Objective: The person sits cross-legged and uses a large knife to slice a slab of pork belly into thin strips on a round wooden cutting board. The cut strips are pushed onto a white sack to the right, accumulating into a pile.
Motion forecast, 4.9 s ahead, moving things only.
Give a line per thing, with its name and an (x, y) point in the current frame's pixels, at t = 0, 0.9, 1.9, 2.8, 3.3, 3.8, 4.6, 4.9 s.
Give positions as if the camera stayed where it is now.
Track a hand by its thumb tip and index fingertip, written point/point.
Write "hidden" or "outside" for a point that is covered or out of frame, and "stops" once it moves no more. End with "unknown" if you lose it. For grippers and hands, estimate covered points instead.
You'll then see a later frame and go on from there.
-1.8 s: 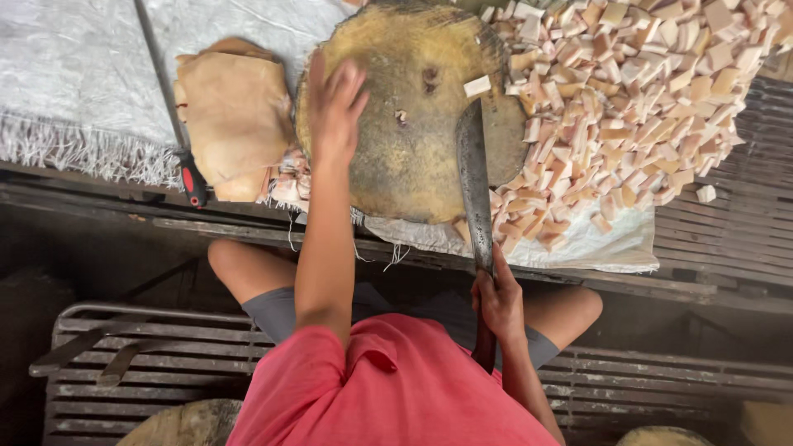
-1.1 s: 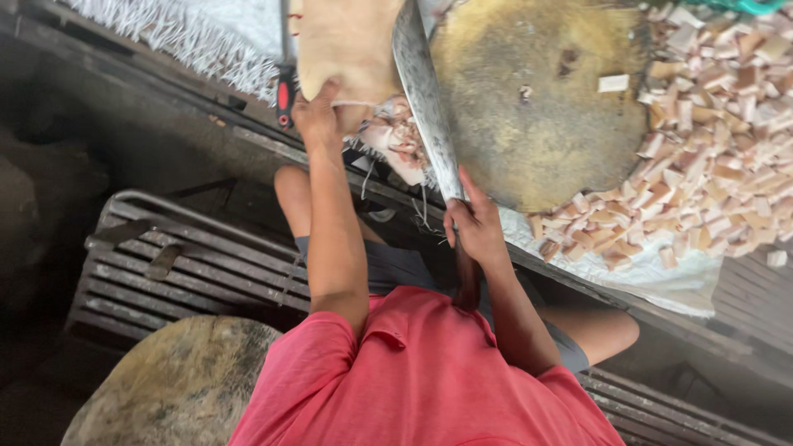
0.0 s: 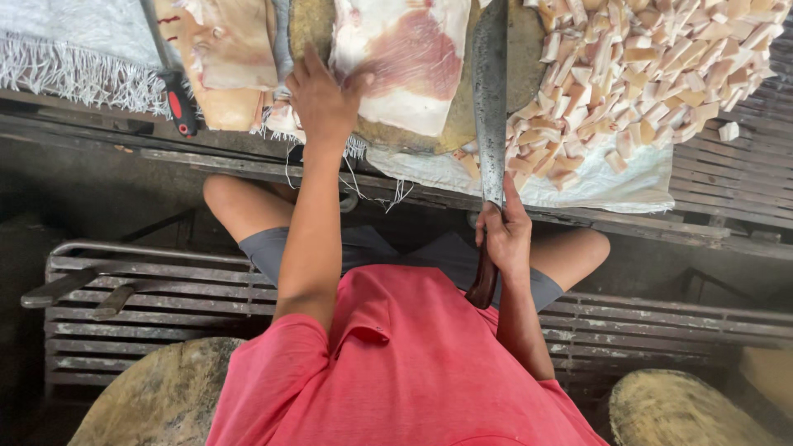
large knife: (492, 136) (544, 143) (677, 155) (430, 128) (427, 118) (456, 124) (439, 132) (478, 115)
pork belly slab: (399, 59) (448, 56) (425, 77) (411, 107) (407, 103) (357, 122) (336, 145) (368, 119)
left hand: (370, 79)/(309, 46) outside (404, 110)/(391, 101) (385, 157)/(382, 145) (383, 165)/(381, 149) (344, 146)/(347, 128) (317, 158)/(322, 130) (337, 114)/(358, 85)
right hand: (489, 208)/(504, 170) (525, 219)/(551, 186) (566, 216)/(623, 194) (453, 193)/(456, 155) (457, 188)/(463, 152) (477, 197)/(484, 160) (461, 193)/(467, 156) (487, 182)/(499, 144)

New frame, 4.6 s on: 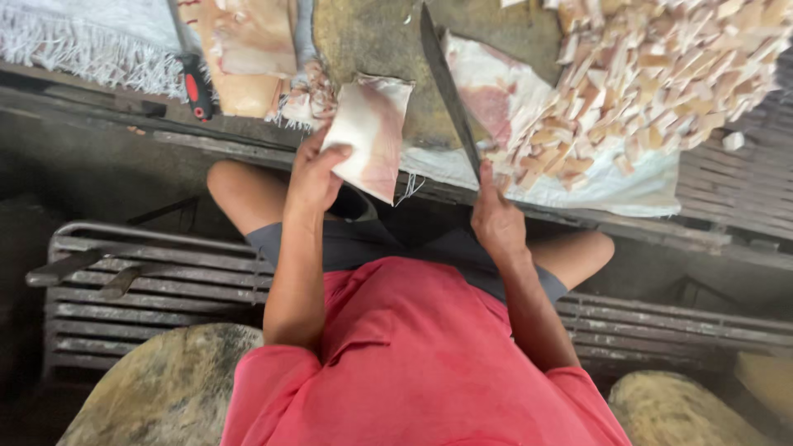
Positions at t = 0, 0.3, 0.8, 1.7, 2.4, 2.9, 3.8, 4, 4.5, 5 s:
large knife: (463, 130) (502, 115) (504, 118) (500, 136) (577, 118) (487, 126) (459, 118) (462, 126) (471, 129) (493, 115)
pork belly slab: (369, 136) (404, 109) (415, 111) (414, 115) (425, 105) (415, 107) (417, 103) (416, 113) (404, 103) (406, 108)
left hand: (344, 150)/(349, 122) (370, 105)/(390, 77) (382, 99)/(380, 90) (380, 100)/(373, 83) (394, 101)/(380, 76) (391, 102)/(376, 78) (398, 101)/(383, 74) (397, 105)/(387, 79) (386, 88)/(384, 66) (383, 97)/(382, 76)
right hand: (481, 193)/(490, 156) (507, 182)/(522, 145) (503, 200)/(525, 161) (504, 209)/(521, 173) (550, 197)/(588, 165) (495, 202)/(508, 163) (477, 193)/(488, 157) (482, 198)/(491, 157) (481, 184)/(492, 142) (482, 188)/(495, 154)

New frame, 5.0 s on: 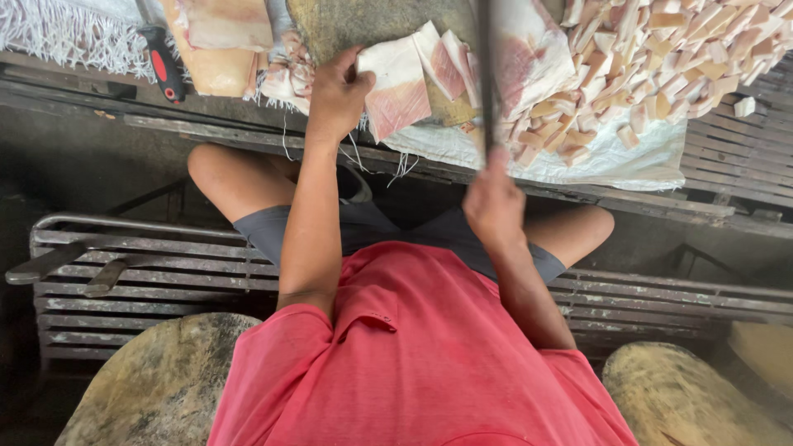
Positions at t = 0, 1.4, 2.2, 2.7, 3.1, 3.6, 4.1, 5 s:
large knife: (487, 93) (667, 169) (528, 116) (502, 137) (513, 144) (507, 142) (474, 145) (507, 98)
pork belly slab: (394, 87) (423, 66) (438, 59) (455, 49) (448, 64) (452, 62) (422, 57) outside
left hand: (369, 76)/(367, 52) (389, 66)/(372, 43) (429, 57)/(422, 49) (489, 69)/(416, 6) (459, 74)/(394, 25) (463, 79)/(413, 32) (447, 72)/(400, 30) outside
right hand: (477, 171)/(490, 135) (542, 180)/(601, 165) (511, 191)/(538, 155) (503, 211)/(522, 176) (515, 216)/(533, 183) (518, 224)/(531, 190) (498, 228)/(505, 193) (502, 167)/(524, 125)

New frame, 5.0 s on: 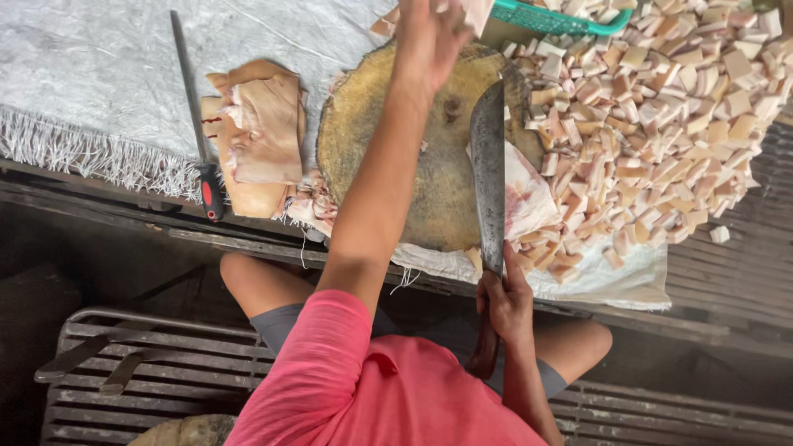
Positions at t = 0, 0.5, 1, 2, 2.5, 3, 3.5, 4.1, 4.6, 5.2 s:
large knife: (491, 217) (511, 238) (513, 246) (475, 224) (642, 277) (487, 220) (462, 216) (468, 229) (454, 217) (449, 224)
triangular pork belly piece: (523, 192) (504, 182) (462, 203) (421, 219) (424, 216) (411, 222) (420, 217) (410, 223) stops
left hand: outside (495, 151)/(476, 113) (421, 182)/(408, 163) (389, 228)/(376, 202) (387, 223)/(378, 203) (389, 220)/(380, 201) (398, 224)/(386, 201) (397, 219)/(387, 200) (402, 218)/(393, 197) (406, 215)/(399, 197)
right hand: (489, 275)/(507, 239) (500, 292)/(523, 261) (500, 305)/(525, 274) (478, 292)/(493, 264) (556, 317)/(606, 298) (489, 286)/(503, 254) (475, 284)/(484, 250) (480, 293)/(490, 259) (470, 286)/(478, 254) (469, 296)/(475, 260)

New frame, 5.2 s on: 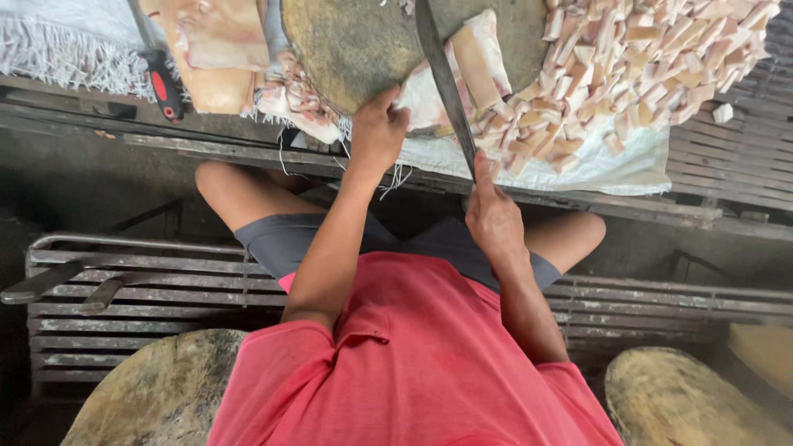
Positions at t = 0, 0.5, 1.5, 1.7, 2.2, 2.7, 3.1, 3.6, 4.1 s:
large knife: (455, 111) (462, 96) (519, 115) (529, 107) (491, 133) (483, 133) (500, 82) (486, 113) (328, 74)
triangular pork belly piece: (424, 95) (428, 86) (418, 97) (421, 90) (441, 69) (400, 73) (414, 3) hidden hidden
thin piece of pork skin: (224, 33) (224, 33) (224, 33) (224, 33) (224, 33) (224, 33) (224, 33) (224, 33) outside
left hand: (404, 104)/(395, 82) (413, 99)/(403, 72) (411, 100)/(400, 78) (437, 104)/(400, 69) (464, 89)/(417, 54) (402, 74)/(405, 58) outside outside (240, 34)/(179, 12)
right hand: (476, 194)/(484, 152) (470, 183)/(488, 145) (514, 197)/(536, 160) (532, 182)/(549, 146) (506, 207)/(517, 169) (490, 212)/(506, 167) (490, 148)/(515, 103) (479, 166)/(498, 124) (345, 131)/(352, 84)

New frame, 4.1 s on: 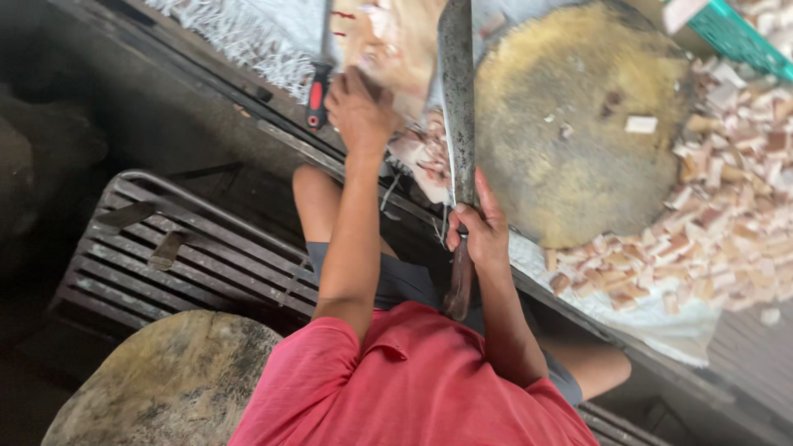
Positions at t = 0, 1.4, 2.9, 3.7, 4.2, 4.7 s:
large knife: (461, 155) (641, 257) (602, 224) (565, 216) (595, 226) outside
thin piece of pork skin: (394, 56) (587, 180) (522, 196) (529, 194) stops
left hand: (388, 94)/(347, 64) (541, 223)/(563, 209) (516, 205)/(494, 180) (524, 212)/(506, 172) stops
right hand: (460, 207)/(477, 168) (600, 323)/(638, 298) (580, 295)/(609, 267) (551, 298)/(574, 269) (573, 298)/(606, 272) (684, 365)/(757, 399)

